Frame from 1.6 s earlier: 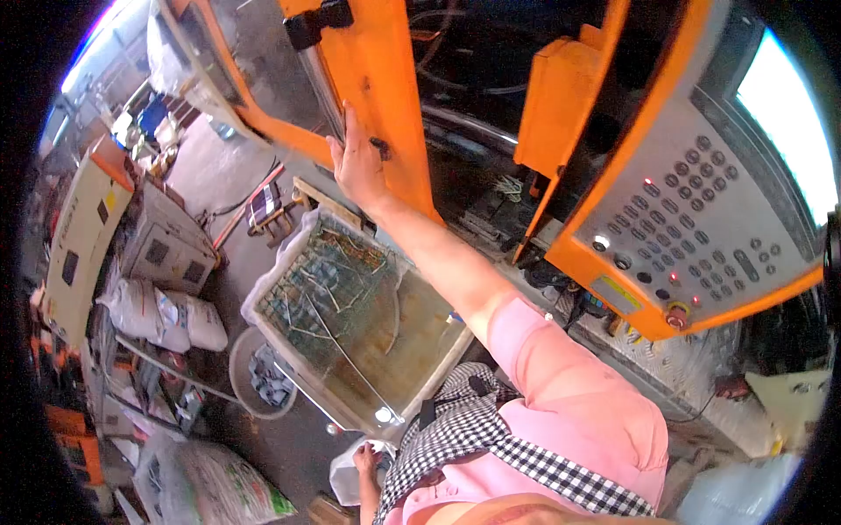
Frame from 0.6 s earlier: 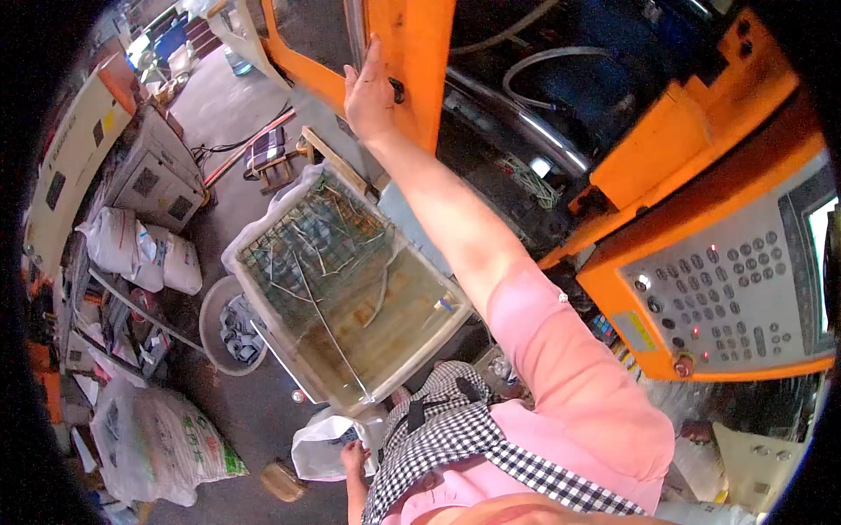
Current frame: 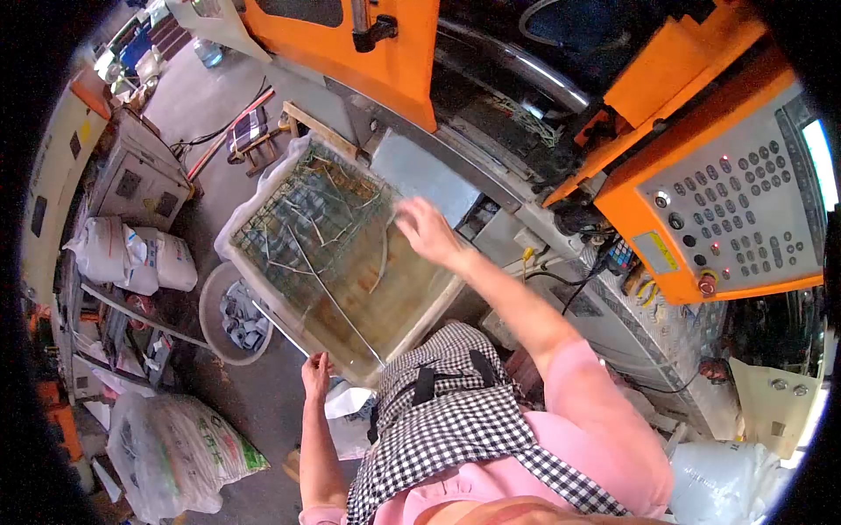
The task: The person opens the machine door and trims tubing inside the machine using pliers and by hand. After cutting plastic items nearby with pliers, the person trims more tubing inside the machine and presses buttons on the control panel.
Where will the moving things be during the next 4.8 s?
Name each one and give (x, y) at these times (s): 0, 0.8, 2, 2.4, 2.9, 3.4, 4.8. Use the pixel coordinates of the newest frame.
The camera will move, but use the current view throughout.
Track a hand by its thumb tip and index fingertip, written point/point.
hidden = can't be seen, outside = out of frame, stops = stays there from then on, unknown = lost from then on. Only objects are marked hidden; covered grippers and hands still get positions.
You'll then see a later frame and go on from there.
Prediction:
yellow-handled pliers: (645, 287) (645, 287) (645, 287) (645, 287) (645, 287) (663, 291) (529, 289)
left hand: (325, 354)/(328, 358) (335, 375)/(340, 379) (353, 381)/(357, 390) (372, 381)/(372, 388) (376, 383)/(371, 386) (361, 382)/(355, 376) (343, 244)/(343, 246)
right hand: (400, 223)/(401, 207) (459, 321)/(461, 309) (506, 354)/(510, 348) (523, 352)/(526, 344) (573, 324)/(577, 316) (649, 294)/(657, 294) (526, 325)/(513, 308)

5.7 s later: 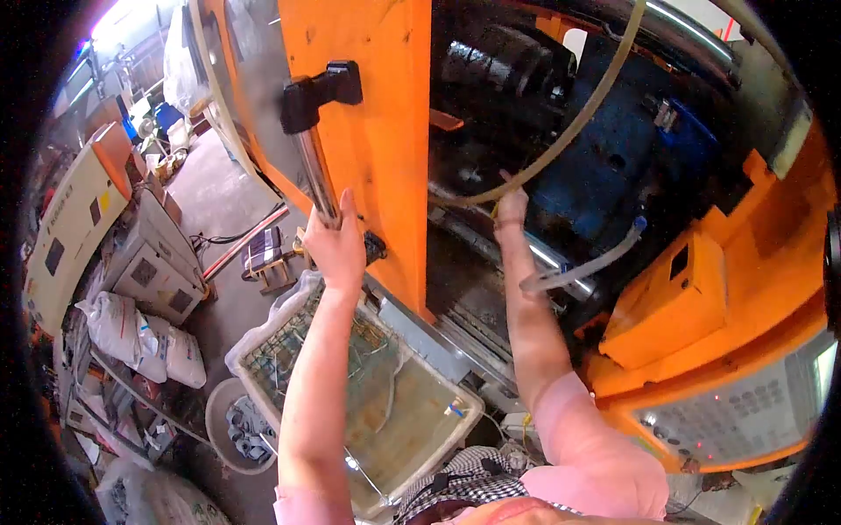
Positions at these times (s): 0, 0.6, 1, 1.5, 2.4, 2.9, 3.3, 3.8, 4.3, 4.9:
yellow-handled pliers: (499, 203) (529, 153) (529, 153) (532, 143) (517, 148) (503, 185) (512, 195) (509, 184) (514, 177) (498, 201)
orange sliding machine door: (328, 131) (323, 123) (323, 123) (325, 123) (335, 133) (336, 138) (335, 141) (332, 152) stops
right hand: (500, 188)/(500, 173) (520, 155)/(517, 154) (520, 155)/(518, 157) (523, 143)/(520, 143) (516, 152)/(514, 142) (518, 166)/(507, 169) (525, 179)/(520, 176) (523, 173)/(521, 168) (533, 168)/(524, 165) (510, 188)/(508, 184)

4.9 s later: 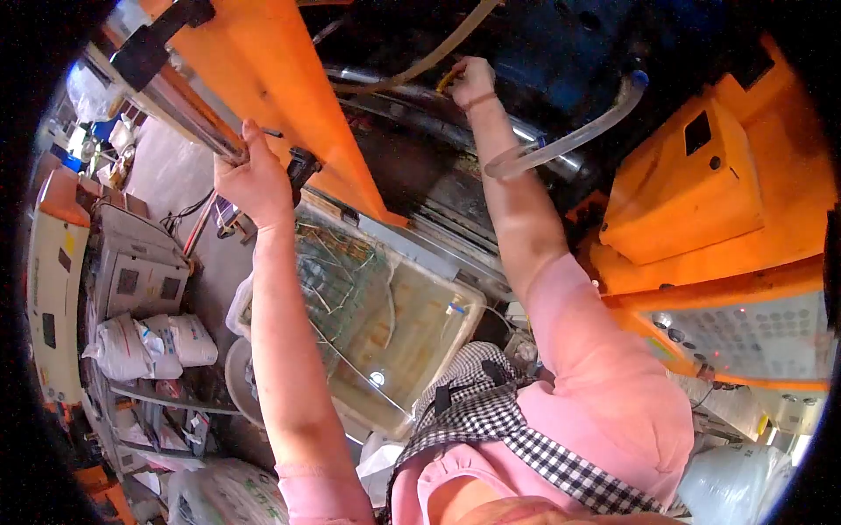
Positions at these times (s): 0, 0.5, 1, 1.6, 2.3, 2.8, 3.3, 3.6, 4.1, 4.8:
yellow-handled pliers: (451, 77) (470, 63) (463, 70) (464, 60) (476, 51) (480, 31) (469, 34) (475, 44) (476, 88) (482, 57)
orange sliding machine door: (236, 81) (241, 82) (270, 123) (279, 131) (265, 114) (225, 62) (218, 59) (242, 84) (315, 178) (313, 160)
right hand: (460, 61)/(457, 57) (469, 52)/(466, 55) (469, 56)/(468, 56) (480, 40)/(475, 40) (473, 42)/(475, 40) (480, 22)/(474, 27) (476, 17)/(468, 16) (488, 25)/(475, 29) (474, 74)/(473, 65) (482, 35)/(481, 30)

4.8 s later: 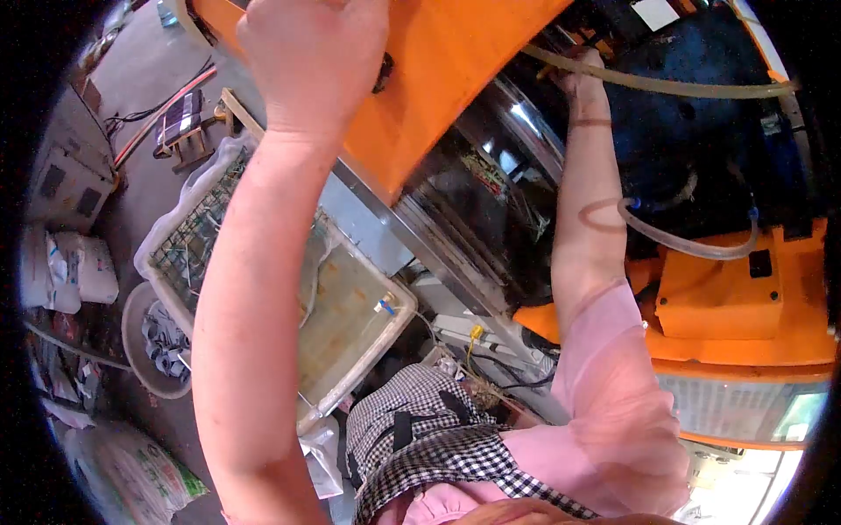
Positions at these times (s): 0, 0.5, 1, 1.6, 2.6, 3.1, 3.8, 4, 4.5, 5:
yellow-handled pliers: (552, 67) (558, 64) (566, 54) (551, 76) (540, 71) (530, 68) (544, 84) (550, 81) (542, 71) (530, 59)
orange sliding machine door: (401, 66) (382, 47) (384, 35) (362, 5) (375, 9) outside outside outside outside outside
right hand: (567, 47)/(566, 41) (567, 35)/(566, 31) (564, 23)/(564, 19) (575, 57)/(565, 50) (564, 41)/(552, 39) (560, 46)/(548, 48) (556, 58)/(554, 66) (563, 49)/(554, 58) (560, 31)/(547, 35) (555, 29)/(540, 30)

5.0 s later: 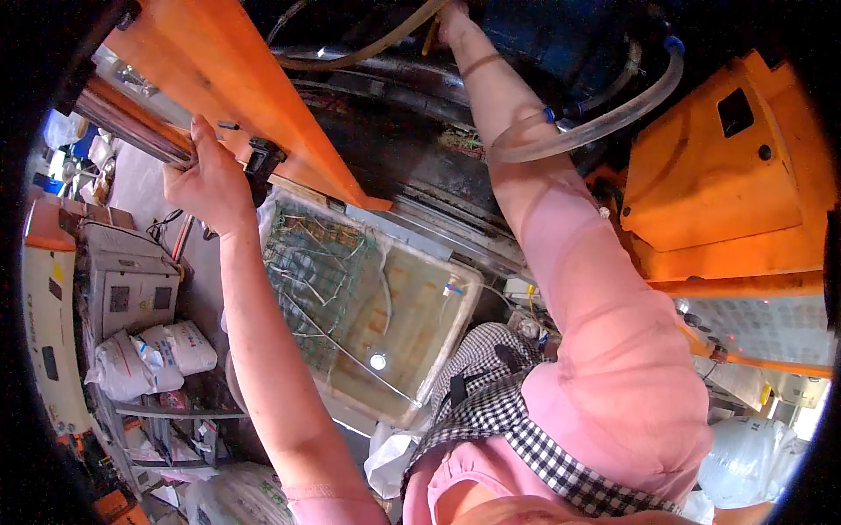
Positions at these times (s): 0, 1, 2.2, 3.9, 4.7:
yellow-handled pliers: (432, 31) (440, 36) (441, 32) hidden (378, 57)
orange sliding machine door: (210, 94) (211, 105) (227, 147) hidden (257, 133)
left hand: (202, 116)/(215, 135) (200, 116)/(208, 133) (186, 113)/(198, 138) unknown

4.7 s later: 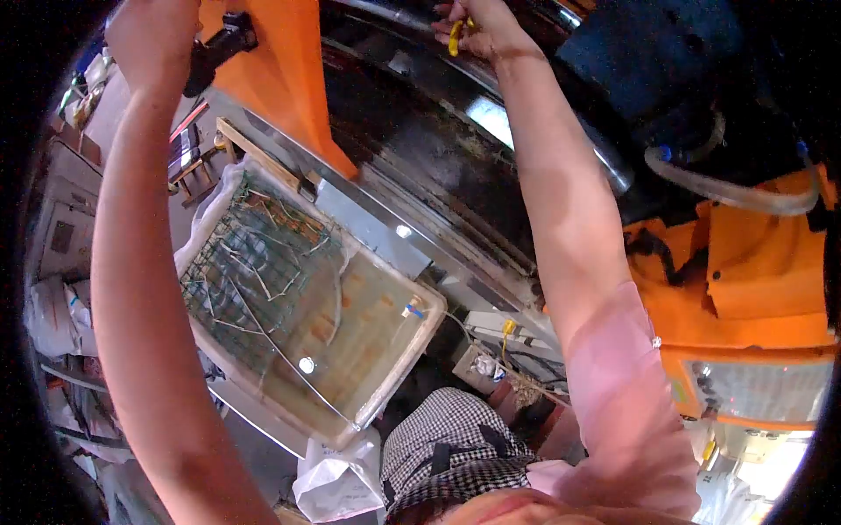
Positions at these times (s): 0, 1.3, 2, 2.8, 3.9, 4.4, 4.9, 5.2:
yellow-handled pliers: (459, 31) outside outside outside (529, 10) (513, 19) (526, 39) (544, 105)
orange sliding machine door: (263, 63) (143, 92) (162, 99) (150, 122) (181, 89) (159, 86) (183, 59) (189, 24)
right hand: (453, 13)/(443, 10) outside outside outside outside (526, 4)/(527, 2) (539, 33)/(541, 23) (556, 132)/(532, 94)

